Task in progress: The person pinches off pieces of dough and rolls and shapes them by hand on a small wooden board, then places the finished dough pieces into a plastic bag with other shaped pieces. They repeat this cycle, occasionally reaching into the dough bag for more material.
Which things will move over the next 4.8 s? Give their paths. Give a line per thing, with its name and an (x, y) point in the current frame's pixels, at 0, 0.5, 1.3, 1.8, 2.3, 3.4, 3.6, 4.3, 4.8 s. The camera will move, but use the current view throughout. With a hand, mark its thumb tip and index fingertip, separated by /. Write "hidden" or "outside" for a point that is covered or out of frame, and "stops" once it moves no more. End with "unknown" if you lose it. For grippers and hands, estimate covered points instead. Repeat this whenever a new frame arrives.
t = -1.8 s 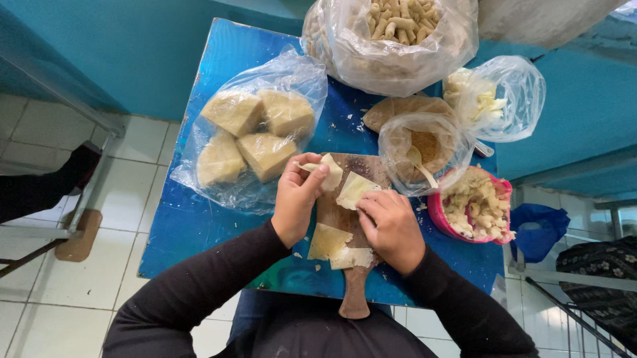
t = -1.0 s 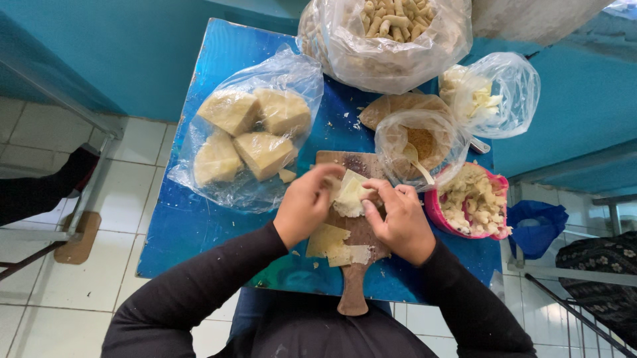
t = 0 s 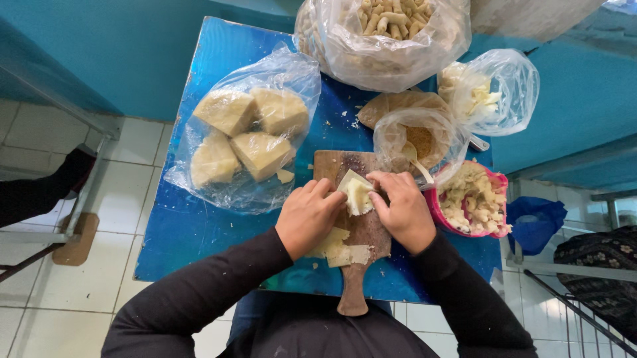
yellowish square dough wrapper: (331, 241) (331, 241) (331, 241) (320, 239) (346, 218) (345, 210) (346, 207) (350, 199) (347, 202)
left hand: (342, 207)/(340, 203) (330, 200)/(334, 192) (322, 210)/(340, 197) (278, 211)/(286, 185) (333, 216)/(332, 207) (286, 218)/(284, 216) (274, 214)/(273, 213) (304, 208)/(306, 203) (299, 202)/(298, 200)
right hand: (371, 196)/(369, 177) (367, 203)/(370, 192) (368, 212)/(373, 197) (329, 232)/(334, 226) (357, 214)/(359, 204) (338, 208)/(340, 202) (298, 179)/(296, 171) (366, 207)/(363, 200) (372, 212)/(362, 199)

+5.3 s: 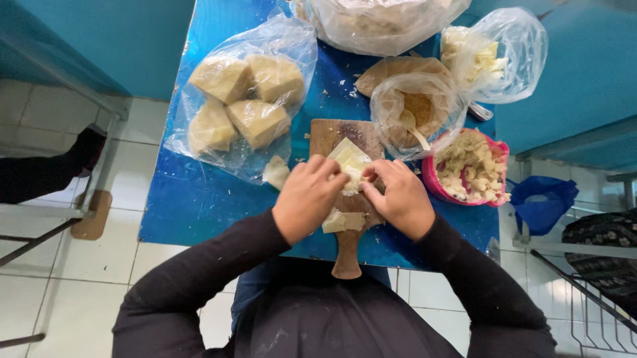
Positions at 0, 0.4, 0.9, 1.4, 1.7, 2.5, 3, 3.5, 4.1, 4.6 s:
white plastic spoon: (414, 130) (414, 130) (414, 130) (414, 130) (414, 130) (414, 130) (414, 130) (414, 130) (414, 130) (428, 111)
left hand: (336, 192)/(345, 181) (346, 185)/(352, 176) (354, 183)/(350, 180) (341, 186)/(345, 181) (338, 181)/(345, 175) (346, 188)/(333, 173) (346, 188)/(334, 172) (347, 188)/(334, 173) (345, 186)/(341, 180) (352, 195)/(349, 189)
right hand: (364, 186)/(367, 176) (455, 219)/(468, 180) (465, 219)/(471, 206) (473, 217)/(477, 207) (476, 216)/(483, 202) (382, 175)/(348, 156) (380, 156)/(350, 137) (382, 170)/(355, 148) (417, 152)/(422, 130) (434, 118)/(434, 107)

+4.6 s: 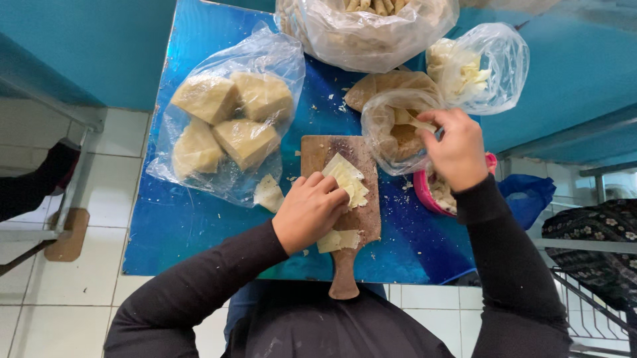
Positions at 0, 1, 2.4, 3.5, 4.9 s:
white plastic spoon: (416, 122) (386, 178) (408, 145) stops
yellowish square dough wrapper: (352, 187) (352, 187) (346, 195) (343, 198) (343, 187)
left hand: (344, 209)/(342, 203) (326, 200)/(317, 193) (342, 199)/(341, 183) (332, 208)/(339, 200) (334, 189)/(333, 188)
right hand: (423, 129)/(422, 118) (423, 177)/(415, 172) (359, 202)/(367, 200) (361, 211)/(352, 196) (351, 191)/(356, 189)

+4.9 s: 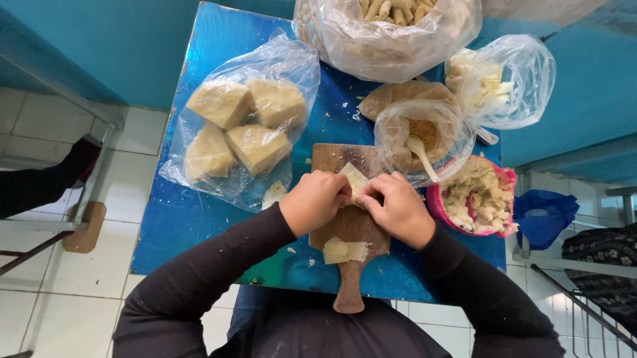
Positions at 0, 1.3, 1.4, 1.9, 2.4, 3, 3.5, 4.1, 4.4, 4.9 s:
left hand: (344, 198)/(343, 197) (343, 213)/(349, 200) (342, 211)/(352, 201) (332, 217)/(336, 215) (349, 205)/(337, 199) (340, 218)/(348, 209) (345, 202)/(347, 201) (337, 205)/(346, 198) (342, 196)/(346, 191) (352, 217)/(349, 192)

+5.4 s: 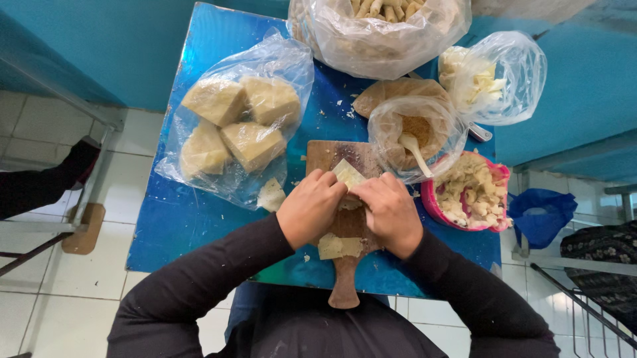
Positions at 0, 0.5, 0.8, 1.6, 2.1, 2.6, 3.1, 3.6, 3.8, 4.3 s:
yellowish square dough wrapper: (349, 194) (349, 192) (350, 189) (350, 178) (355, 172) outside hidden hidden hidden hidden
pale folded dough wrapper strip: (339, 247) (339, 247) (339, 247) (339, 247) (339, 247) (339, 247) (339, 247) (355, 234) (356, 226) (347, 231)
left hand: (334, 202)/(339, 196) (333, 204)/(338, 196) (338, 191)/(338, 191) (333, 191)/(345, 180) (339, 191)/(344, 168) (343, 181)/(337, 174) (339, 176)/(331, 173) (352, 227)/(354, 217) (349, 219)/(349, 211) (343, 225)/(345, 218)
right hand: (366, 200)/(354, 190) (357, 198)/(355, 192) (357, 190)/(361, 188) (363, 195)/(351, 183) (366, 177)/(360, 155) (456, 15)/outside (359, 237)/(360, 222) (371, 223)/(369, 212) (371, 214)/(366, 207) (359, 234)/(356, 227)

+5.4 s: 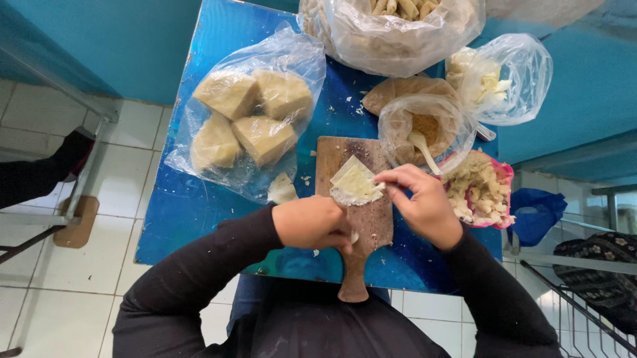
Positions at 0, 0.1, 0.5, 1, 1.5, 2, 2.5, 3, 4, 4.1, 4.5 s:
white plastic spoon: (425, 151) (425, 151) (425, 151) (425, 151) (425, 151) (426, 150) (425, 129) (441, 137) (395, 180) (384, 182) (371, 198)
pale folded dough wrapper strip: (353, 238) (356, 232) (338, 235) stops
left hand: (349, 252)/(345, 245) (353, 236)/(342, 234) (361, 197)/(345, 173) (350, 179)/(358, 162) (347, 187)/(344, 184) (335, 196)/(342, 185) (344, 201)/(349, 192) (346, 187)/(353, 180) (336, 195)/(327, 189) (336, 192)/(329, 188) (340, 188)/(339, 179)
right hand: (387, 187)/(379, 178) (380, 189)/(371, 174) (369, 195)/(362, 155) (367, 186)/(359, 152) (366, 185)/(359, 160) (430, 171)/(442, 159) (432, 135)/(433, 130) (466, 128)/(463, 132) (428, 175)/(417, 175) (411, 183)/(404, 180) (401, 224)/(385, 211)

